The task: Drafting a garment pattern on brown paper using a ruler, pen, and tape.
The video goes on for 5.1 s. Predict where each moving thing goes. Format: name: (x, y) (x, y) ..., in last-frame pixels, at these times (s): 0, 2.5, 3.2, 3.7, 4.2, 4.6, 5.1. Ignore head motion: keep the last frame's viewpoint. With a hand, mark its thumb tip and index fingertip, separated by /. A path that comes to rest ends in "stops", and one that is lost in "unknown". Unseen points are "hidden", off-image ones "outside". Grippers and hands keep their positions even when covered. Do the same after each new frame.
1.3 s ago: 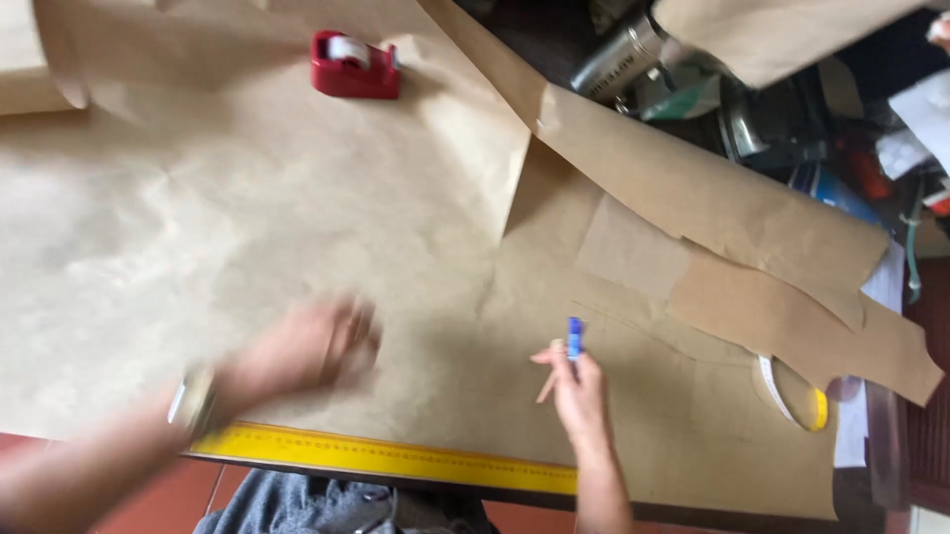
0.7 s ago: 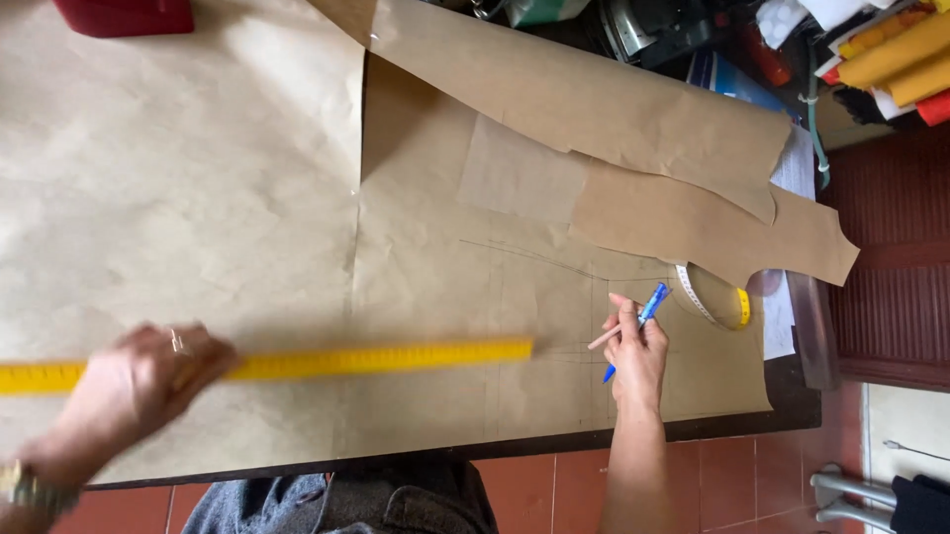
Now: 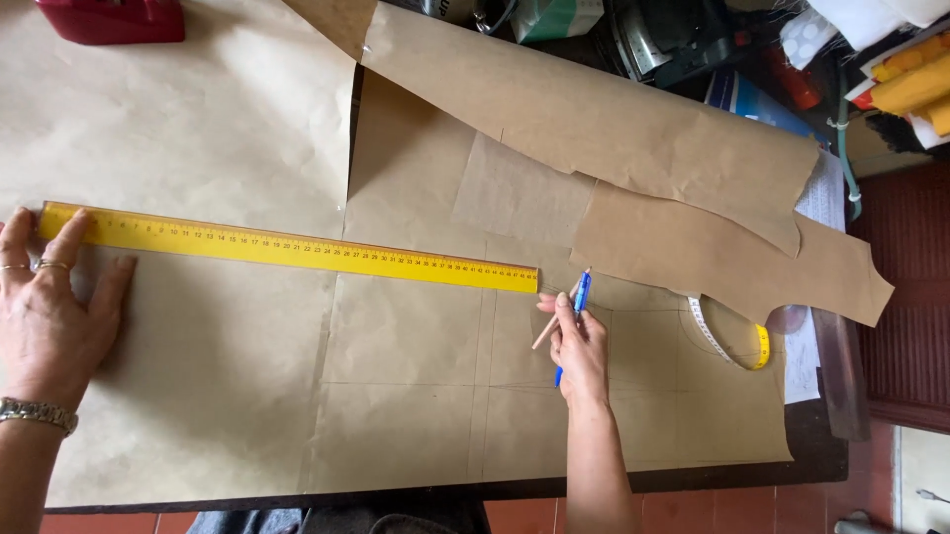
yellow ruler: (297, 252) (283, 250) (185, 271) (127, 271) (129, 268) (218, 262) (2, 392)
blue pen: (574, 314) (574, 301) (65, 159) outside outside outside outside
wooden pencil: (555, 317) (559, 291) (35, 168) outside outside outside outside
left hand: (125, 261)/(81, 218) (102, 262)/(58, 217) (131, 267)/(88, 240) (96, 274)/(86, 237) (103, 270)/(93, 253) (169, 240)/(177, 206) (4, 436)/outside
right hand: (561, 296)/(540, 305) (561, 285)/(538, 282) (6, 190)/outside outside outside outside outside

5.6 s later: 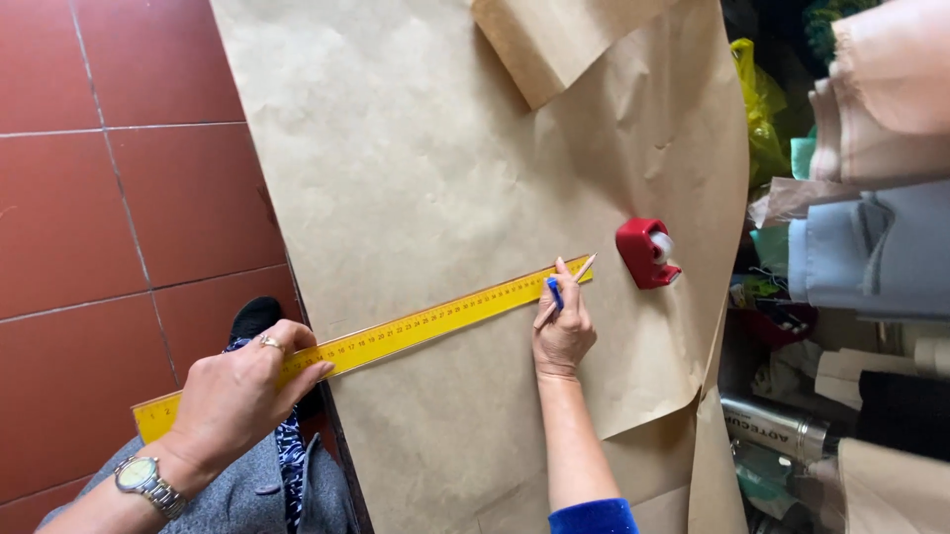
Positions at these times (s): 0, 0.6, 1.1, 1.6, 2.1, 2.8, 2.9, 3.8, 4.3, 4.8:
yellow ruler: (378, 343) (380, 327) (378, 326) (366, 330) (366, 327) (375, 333) (376, 329) (374, 332) stops
blue pen: (555, 295) (550, 300) (549, 300) (545, 301) (544, 299) (549, 302) (546, 300) (370, 274) (354, 279) (498, 232)
wooden pencil: (567, 288) (565, 291) (564, 292) (562, 293) (563, 291) (564, 296) (561, 293) (348, 294) (340, 304) (488, 262)
left hand: (324, 368)/(300, 347) (318, 347)/(297, 338) (318, 345)/(295, 338) (314, 345)/(289, 334) (313, 345)/(286, 337) (450, 359)/(450, 331) (457, 360)/(455, 324) (453, 374)/(451, 366) (450, 364)/(450, 369) (444, 359)/(450, 325)
right hand: (549, 283)/(556, 274) (532, 280)/(550, 287) (533, 279)/(550, 286) (533, 279)/(550, 281) (528, 279)/(550, 281) (534, 281)/(552, 282) (533, 280)/(549, 281) (317, 307)/(308, 303) (317, 321)/(306, 318) (471, 273)/(463, 269)

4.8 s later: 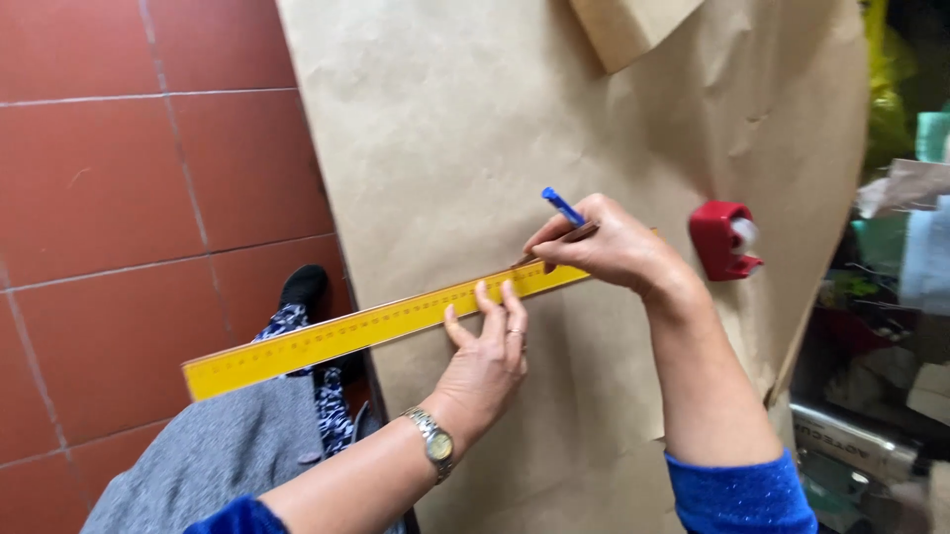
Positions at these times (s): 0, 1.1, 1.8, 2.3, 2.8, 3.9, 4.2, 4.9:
yellow ruler: (423, 311) (534, 265) outside outside outside outside outside outside
blue pen: (568, 212) outside outside outside outside outside outside outside
wooden pencil: (555, 245) outside outside outside outside outside outside outside
left hand: (500, 344)/(507, 308) (448, 303)/(451, 275) outside outside outside outside outside outside
right hand: (536, 256)/(526, 251) outside outside outside outside outside outside outside

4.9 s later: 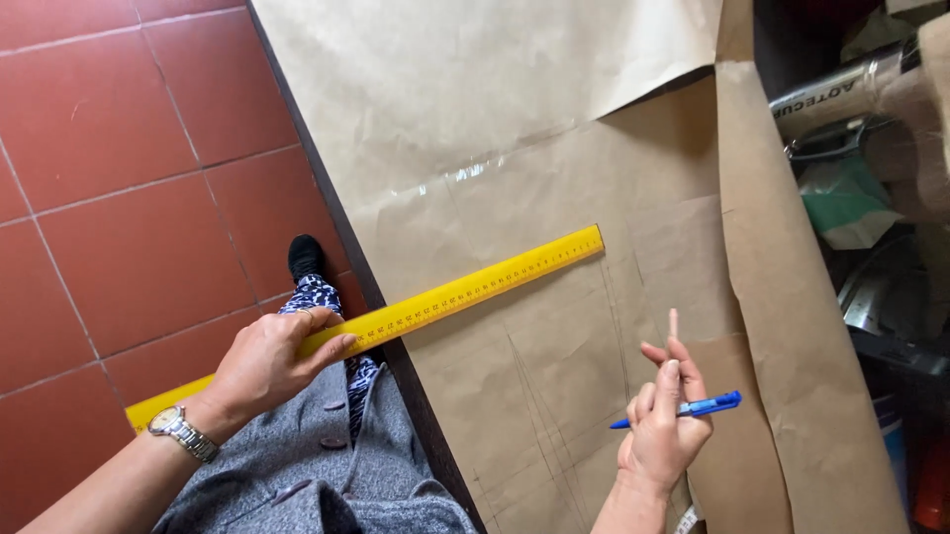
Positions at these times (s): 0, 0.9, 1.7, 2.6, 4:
yellow ruler: (378, 325) (209, 13) outside outside outside
blue pen: (683, 411) (540, 113) (500, 64) (507, 57) (481, 77)
wooden pencil: (675, 363) (497, 95) (456, 60) (467, 52) (446, 70)
left hand: (352, 341)/(341, 338) (176, 17)/(173, 27) outside outside outside
right hand: (674, 364)/(668, 342) (511, 84)/(492, 88) (459, 50)/(451, 55) (469, 42)/(460, 46) (448, 64)/(440, 67)

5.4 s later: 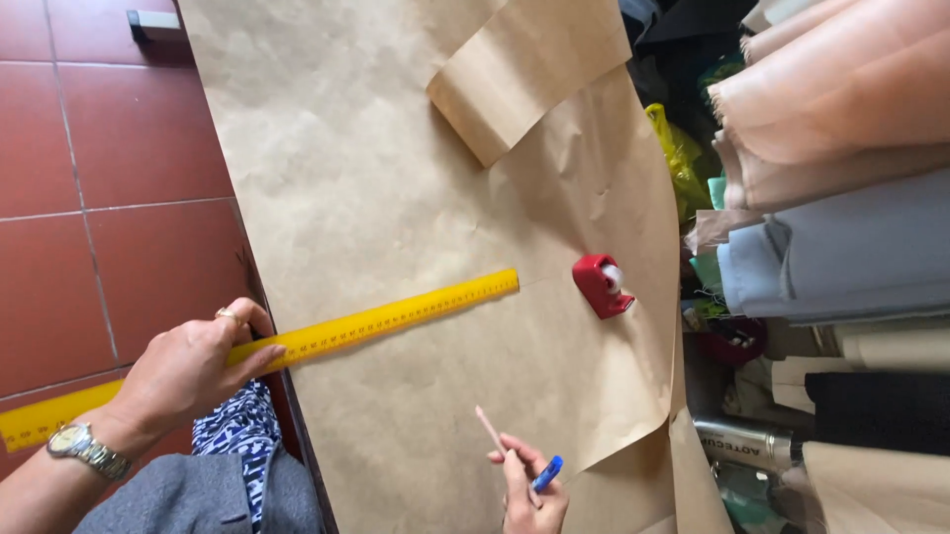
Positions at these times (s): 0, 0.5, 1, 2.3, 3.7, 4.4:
yellow ruler: (275, 352) (303, 345) (322, 349) (324, 344) (303, 355) (393, 321)
blue pen: (540, 479) (550, 486) (544, 487) (547, 478) (621, 391) (601, 309)
wooden pencil: (505, 452) (522, 445) (517, 450) (521, 441) (601, 356) (571, 301)
left hand: (278, 352)/(258, 341) (270, 353)/(255, 347) (288, 354)/(264, 353) (279, 363)/(269, 349) (444, 329)/(449, 322) (500, 309)/(517, 292)
right hand: (511, 454)/(503, 440) (527, 451)/(525, 436) (518, 452)/(515, 441) (524, 443)/(522, 431) (611, 351)/(598, 348) (572, 296)/(568, 293)

